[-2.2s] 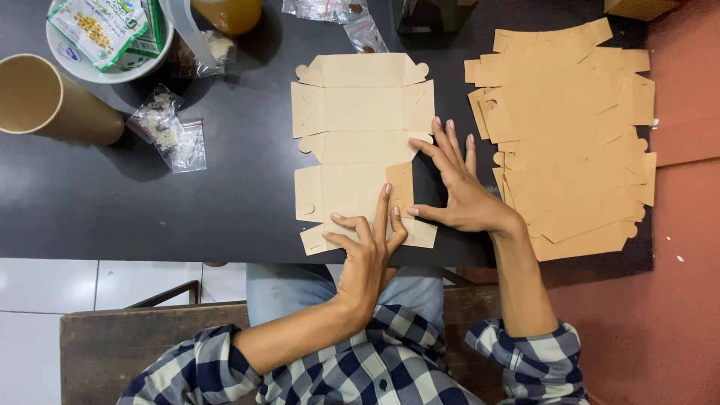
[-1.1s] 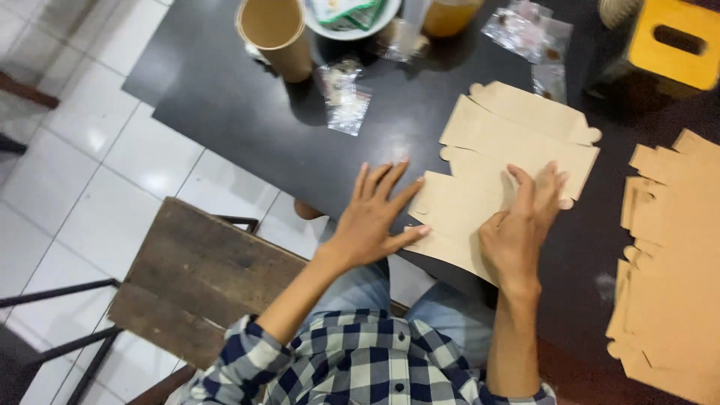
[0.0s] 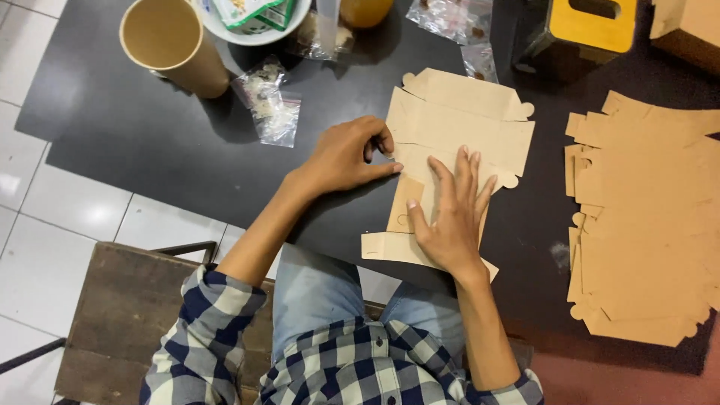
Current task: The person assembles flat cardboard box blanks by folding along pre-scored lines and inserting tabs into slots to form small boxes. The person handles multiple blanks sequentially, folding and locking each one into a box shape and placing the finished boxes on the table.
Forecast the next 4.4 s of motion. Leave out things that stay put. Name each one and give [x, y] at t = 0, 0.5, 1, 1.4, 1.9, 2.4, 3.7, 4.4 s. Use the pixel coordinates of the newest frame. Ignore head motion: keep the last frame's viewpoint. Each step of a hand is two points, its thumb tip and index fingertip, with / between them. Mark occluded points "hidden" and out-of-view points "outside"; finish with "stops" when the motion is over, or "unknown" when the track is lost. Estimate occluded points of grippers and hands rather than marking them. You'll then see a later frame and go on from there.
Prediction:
left hand: [397, 171]/[389, 153] [397, 190]/[386, 160] [391, 227]/[386, 182] [402, 182]/[389, 154] [392, 214]/[393, 169] [394, 219]/[395, 170] [391, 229]/[394, 176] [399, 176]/[393, 154]

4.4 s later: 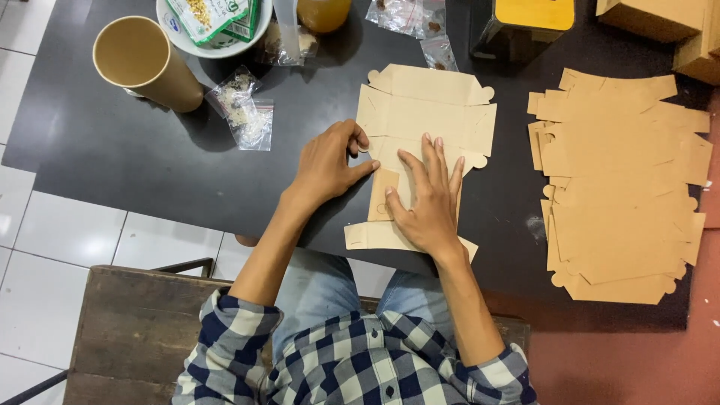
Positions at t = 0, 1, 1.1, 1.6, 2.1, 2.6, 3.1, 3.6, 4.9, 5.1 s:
die-cut cardboard box blank: [420, 160] [424, 189] [425, 190] [447, 203] [411, 249] [392, 208] [390, 204] [386, 200] stops
left hand: [373, 168]/[364, 147] [362, 219]/[361, 214] [361, 223]/[373, 202] [372, 244]/[379, 219] [342, 197]/[350, 191] [357, 170]/[343, 154] [416, 210]/[373, 152] [425, 213]/[415, 164] [422, 214]/[421, 170] [422, 214]/[420, 171]
right hand: [387, 191]/[397, 153] [493, 224]/[483, 209] [498, 221]/[490, 212] [520, 218]/[524, 202] [483, 215]/[462, 198] [447, 202]/[466, 178] [421, 207]/[430, 173] [430, 200]/[438, 134] [425, 205]/[440, 114] [429, 182]/[439, 115]

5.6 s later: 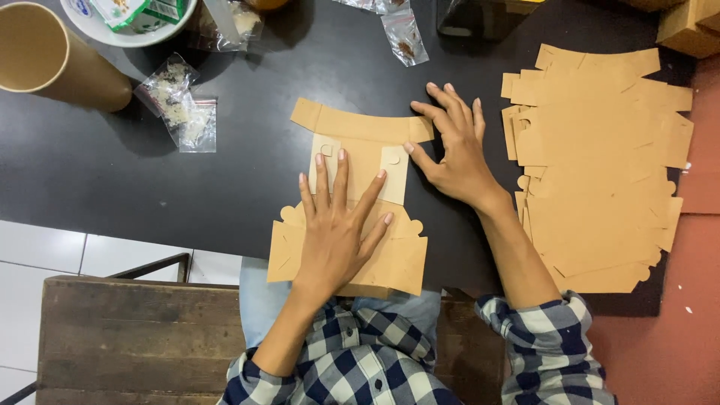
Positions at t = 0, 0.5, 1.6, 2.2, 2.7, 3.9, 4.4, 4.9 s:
left hand: [391, 214]/[386, 170] [391, 215]/[386, 169] [390, 216]/[385, 170] [390, 215]/[385, 169] [390, 215]/[384, 170] [314, 138]/[316, 120] [316, 181]/[319, 119] [315, 182]/[324, 123]
right hand: [407, 145]/[411, 108] [393, 202]/[406, 104] [393, 199]/[405, 105] [396, 187]/[405, 106] [400, 164]/[406, 106] [379, 168]/[324, 175] [380, 168]/[322, 172] [380, 174]/[324, 170]

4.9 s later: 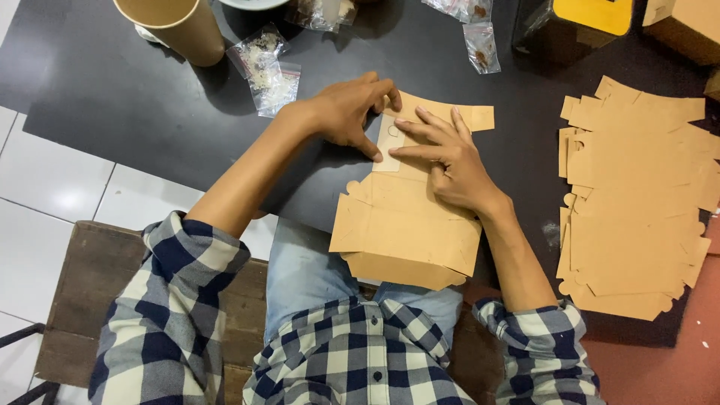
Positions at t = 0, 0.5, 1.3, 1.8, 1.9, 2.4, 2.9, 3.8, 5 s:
die-cut cardboard box blank: [412, 191] [412, 191] [413, 191] [413, 190] [413, 191] [415, 191] [417, 192] [419, 191] [521, 186]
left hand: [376, 164]/[394, 110] [379, 122]/[393, 110] [374, 164]/[394, 111] [380, 126]/[393, 110] [380, 138]/[392, 112] [378, 167]/[397, 113] [378, 149]/[396, 111] [386, 151]/[397, 107] [467, 199]/[525, 224]
right hand: [441, 167]/[392, 153] [443, 165]/[393, 154] [444, 167]/[394, 156] [445, 168]/[395, 155] [443, 166]/[394, 153] [440, 160]/[402, 155] [447, 153]/[426, 150] [493, 152]/[495, 131] [481, 151]/[459, 143]

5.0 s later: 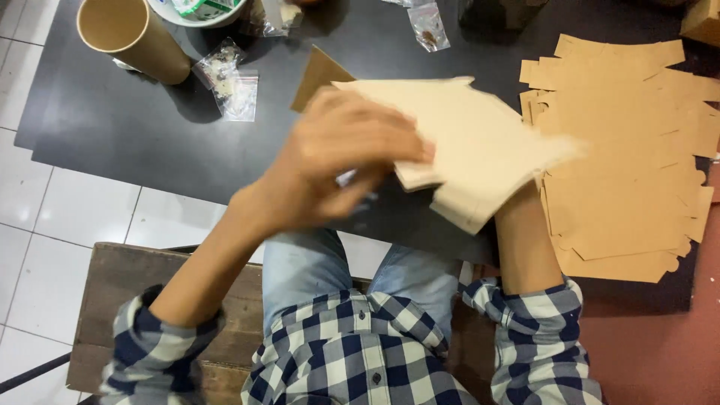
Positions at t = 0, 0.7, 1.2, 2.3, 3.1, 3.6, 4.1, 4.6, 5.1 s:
die-cut cardboard box blank: [450, 141] [374, 159] stops
left hand: [376, 151]/[423, 163] [336, 220]/[351, 183] [396, 206]/[404, 157] [429, 219]/[404, 154] [428, 214]/[400, 155] stops
right hand: [424, 118]/[405, 116] [445, 115]/[440, 130] [435, 122]/[429, 112] [408, 147]/[403, 101] [411, 167]/[403, 99] [408, 141]/[403, 99] [408, 163]/[402, 100] [409, 140]/[402, 102] [410, 157]/[403, 100]

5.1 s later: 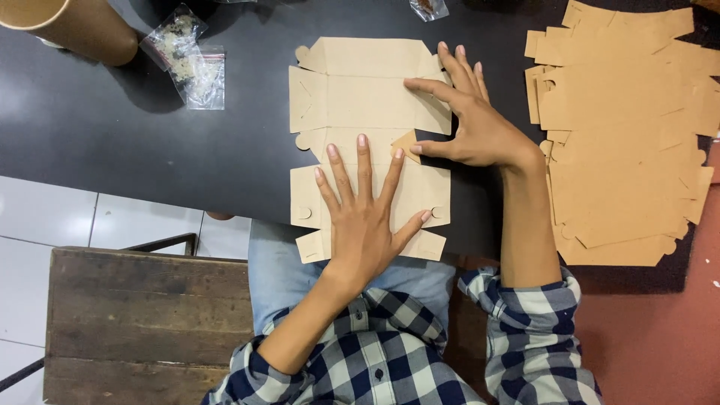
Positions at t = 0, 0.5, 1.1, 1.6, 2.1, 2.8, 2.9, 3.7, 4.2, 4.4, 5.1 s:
left hand: [432, 211]/[400, 148] [425, 214]/[398, 153] [336, 190]/[319, 147] [326, 169]/[327, 158] [327, 132]/[324, 114] [327, 148]/[324, 110] [326, 137]/[324, 111] [324, 163]/[325, 110] [328, 131]/[326, 109] [328, 135]/[325, 110] [323, 155]/[325, 111]
right hand: [413, 151]/[404, 85] [413, 157]/[403, 86] [412, 127]/[405, 100] [344, 145]/[363, 131] [346, 145]/[361, 136] [340, 151]/[355, 107] [339, 152]/[355, 109] stops

